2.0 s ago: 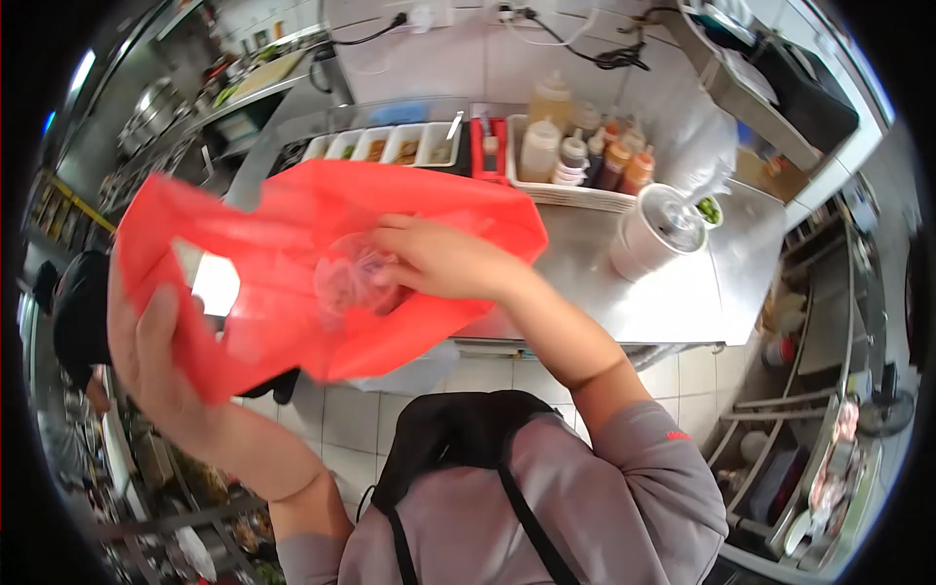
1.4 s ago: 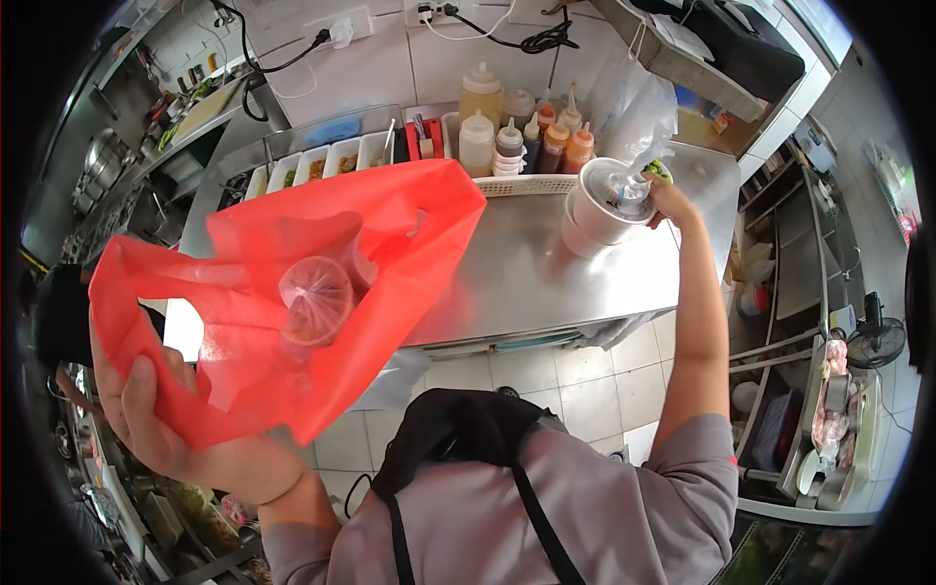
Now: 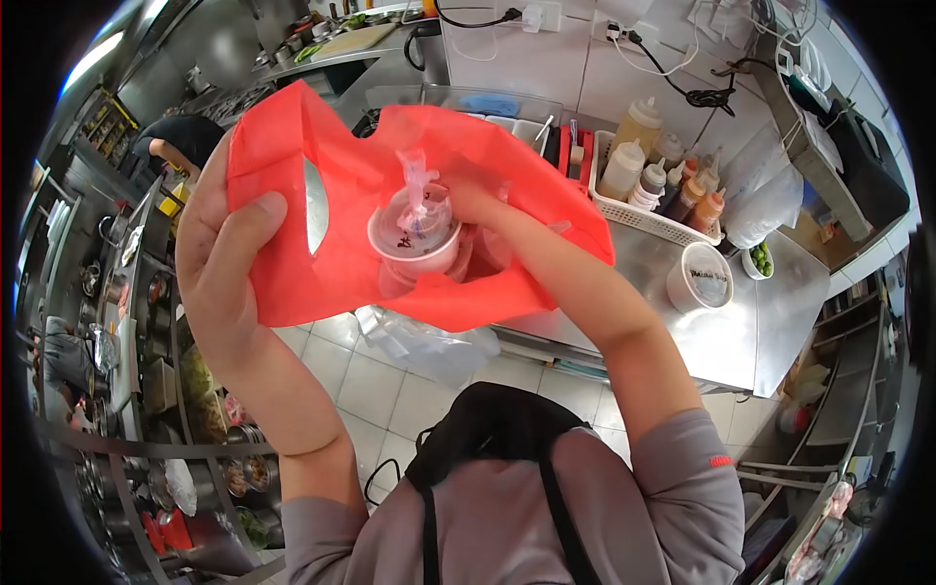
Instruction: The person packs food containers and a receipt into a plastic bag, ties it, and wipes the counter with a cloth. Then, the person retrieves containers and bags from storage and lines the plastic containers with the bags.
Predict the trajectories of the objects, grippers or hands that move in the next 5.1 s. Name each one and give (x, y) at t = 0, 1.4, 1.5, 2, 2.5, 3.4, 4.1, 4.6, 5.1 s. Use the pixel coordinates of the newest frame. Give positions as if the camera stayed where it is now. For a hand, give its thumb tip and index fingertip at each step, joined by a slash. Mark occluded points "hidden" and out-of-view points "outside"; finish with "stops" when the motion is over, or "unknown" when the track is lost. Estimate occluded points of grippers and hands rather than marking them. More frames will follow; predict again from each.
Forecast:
red plastic carrier bag: (409, 219) (470, 238) (467, 238) (424, 247) (460, 216) (601, 206) (688, 241) (699, 266) (699, 266)
white food tub with knotted sauce packet: (415, 237) (435, 222) (434, 224) (409, 235) (430, 218) hidden hidden hidden hidden
white food tub with handwritten lid: (701, 278) (734, 270) (748, 248) (518, 220) (560, 195) hidden hidden hidden hidden
left hand: (258, 203)/(265, 123) (275, 230)/(267, 154) (279, 231)/(270, 151) (256, 251)/(241, 166) (258, 137)/(255, 104) outside (720, 98)/(706, 68) (363, 345)/(317, 318) (432, 521)/(409, 499)
right hand: (433, 198)/(430, 190) (763, 288)/(766, 274) (796, 259)/(793, 240) (571, 187)/(552, 178) (584, 194)/(603, 193) (833, 172)/(826, 165) (858, 296)/(850, 272) (824, 421)/(824, 399) (844, 481)/(841, 463)

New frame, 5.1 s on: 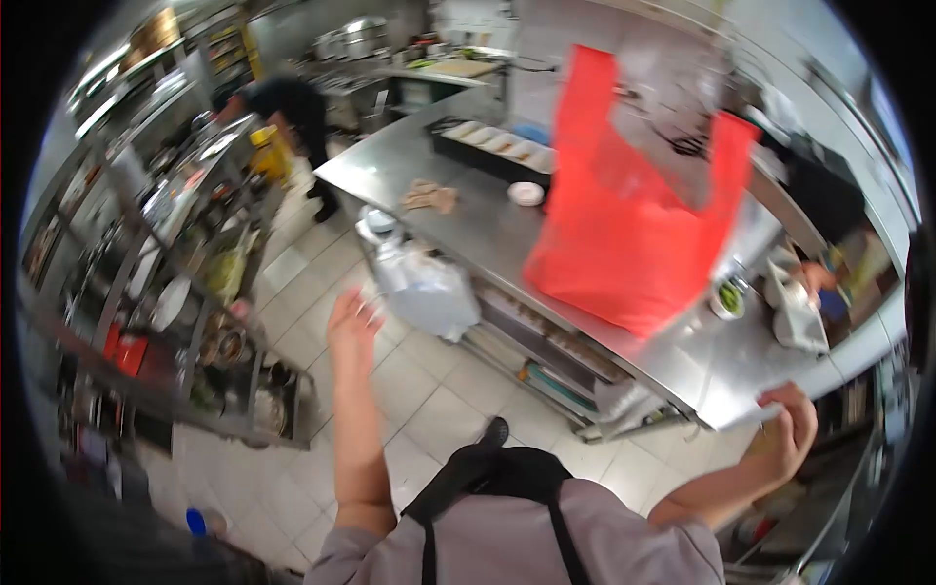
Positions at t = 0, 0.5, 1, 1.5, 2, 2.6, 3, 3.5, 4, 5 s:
red plastic carrier bag: (629, 241) (629, 241) (629, 241) (629, 241) (629, 241) (629, 241) (629, 241) (629, 241) (629, 241) (604, 244)
paper receipt: (881, 172) (881, 172) (881, 174) hidden (819, 233) (549, 290) (548, 296) (561, 291) (561, 291) hidden
left hand: (359, 307)/(355, 285) (322, 420)/(323, 440) (552, 367)/(562, 391) (568, 312)/(571, 341) (621, 151)/(573, 94) (547, 290)/(550, 285) (534, 283)/(543, 292) (545, 281)/(554, 292) (546, 280)/(555, 291) (570, 179)/(573, 169)
right hand: (781, 414)/(774, 400) (905, 264)/(898, 254) (886, 190)/(891, 183) unknown

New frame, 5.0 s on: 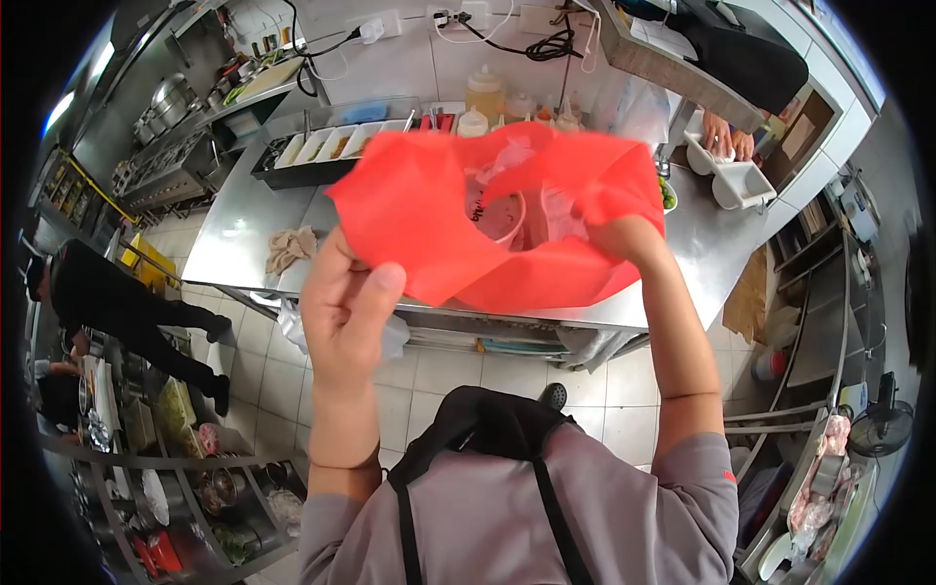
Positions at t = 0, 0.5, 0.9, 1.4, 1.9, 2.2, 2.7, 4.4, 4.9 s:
red plastic carrier bag: (497, 227) (515, 197) (545, 199) (519, 227) (505, 248) (531, 257) (530, 261) hidden (406, 211)
white food tub with knotted sauce packet: (497, 215) (506, 180) (505, 200) (504, 216) (503, 227) stops
white food tub with handwritten lid: (563, 215) (603, 192) hidden hidden hidden (604, 254) (604, 254) hidden hidden
left hand: (401, 271)/(399, 240) (307, 88)/(309, 69) (499, 29)/outside (515, 247)/(515, 210) (530, 390)/(544, 365) (488, 386)/(501, 342) (356, 348)/(360, 326) unknown
right hand: (594, 217)/(582, 206) (655, 198)/(655, 171) (719, 129)/(713, 111) (578, 270)/(640, 204) (537, 330)/(566, 277) (676, 288)/(665, 275) (769, 280)/(777, 265) unknown

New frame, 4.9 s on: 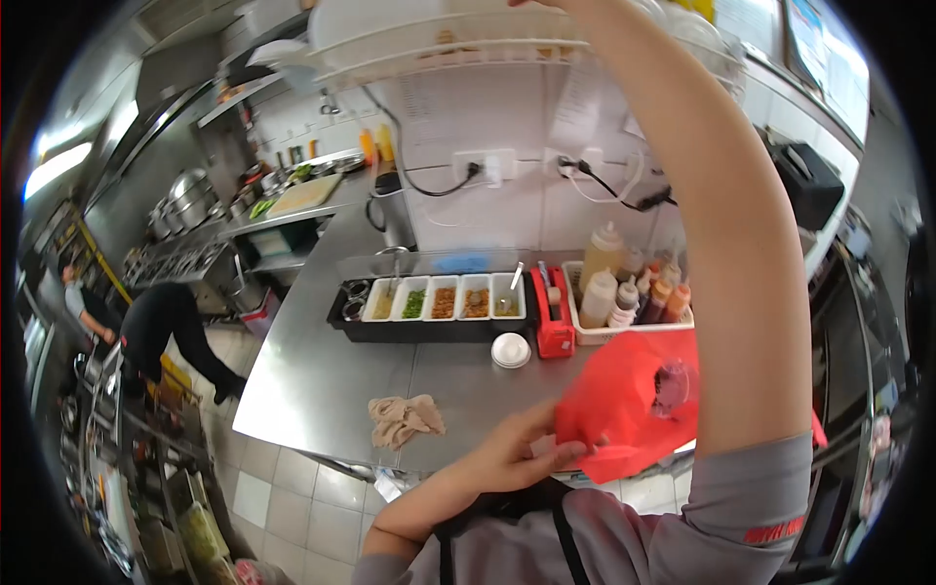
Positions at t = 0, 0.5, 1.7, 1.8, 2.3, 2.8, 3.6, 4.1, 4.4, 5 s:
red plastic carrier bag: (636, 402) hidden (651, 377) (686, 381) (786, 357) (802, 347) (816, 316) (815, 334) stops

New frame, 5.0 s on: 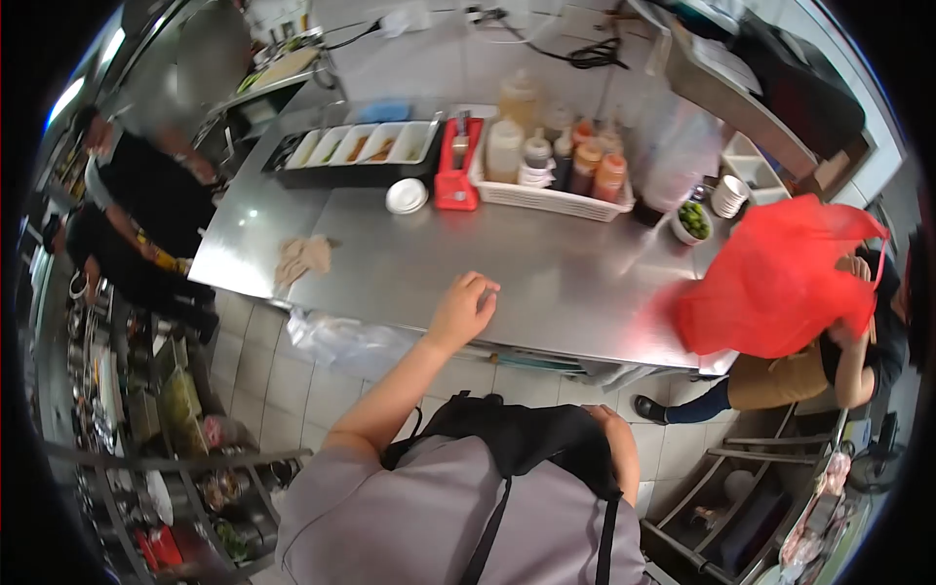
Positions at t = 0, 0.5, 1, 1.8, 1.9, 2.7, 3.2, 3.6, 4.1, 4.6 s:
beige wiping cloth: (303, 259) (303, 259) (294, 237) (213, 244) (235, 231) (361, 244) stops
left hand: (492, 301)/(494, 291) (338, 330)/(330, 317) (316, 230)/(303, 217) (217, 230)/(218, 231) (236, 213)/(241, 216) (582, 399)/(595, 369) (714, 379)/(722, 347) (735, 350)/(745, 320) (722, 362)/(722, 333) (700, 388)/(704, 373)
right hand: (590, 424)/(585, 412) (514, 473)/(520, 459) (481, 460)/(491, 446) (421, 381)/(435, 378) (426, 392)/(441, 390) (616, 551)/(621, 551) (682, 513)/(685, 510) (704, 439)/(703, 440) (670, 349)/(677, 341) (677, 330)/(680, 326)

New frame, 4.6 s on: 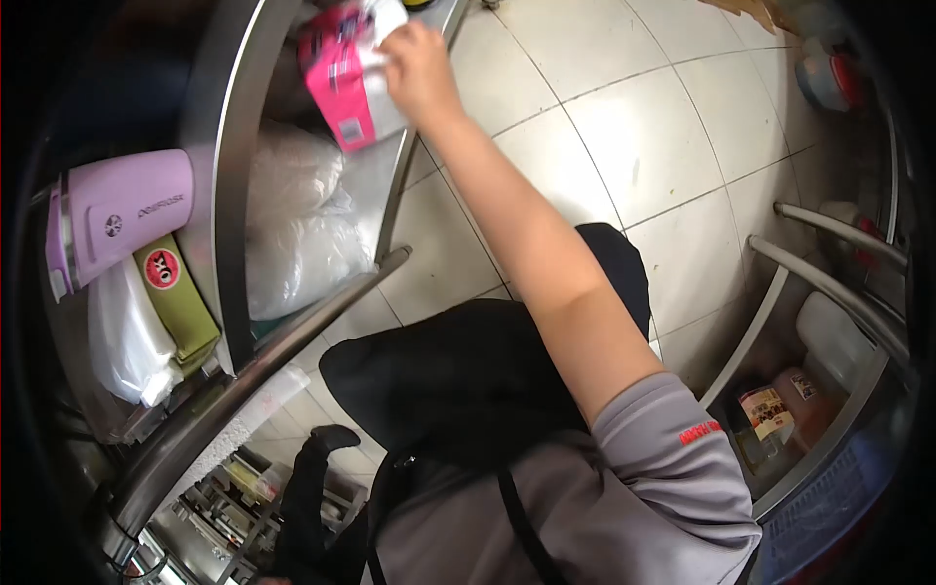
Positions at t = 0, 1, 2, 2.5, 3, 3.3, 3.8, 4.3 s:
pink and white tissue pack: (355, 73) (381, 88) (399, 101) (369, 74) (328, 69) (313, 71) hidden hidden
clear bag of white plastic containers: (304, 263) (304, 263) (314, 244) (309, 248) (369, 295) (436, 421) outside hidden
left hand: (287, 503)/(210, 458) (303, 198)/(247, 206) (314, 247)/(265, 251) (356, 272)/(349, 261) (352, 291)/(342, 296) (414, 396)/(398, 394) outside unknown
right hand: (383, 71)/(372, 58) (443, 70)/(428, 44) (454, 49)/(435, 23) (338, 194)/(337, 165) (337, 95)/(360, 69) (415, 154)/(416, 133) outside unknown

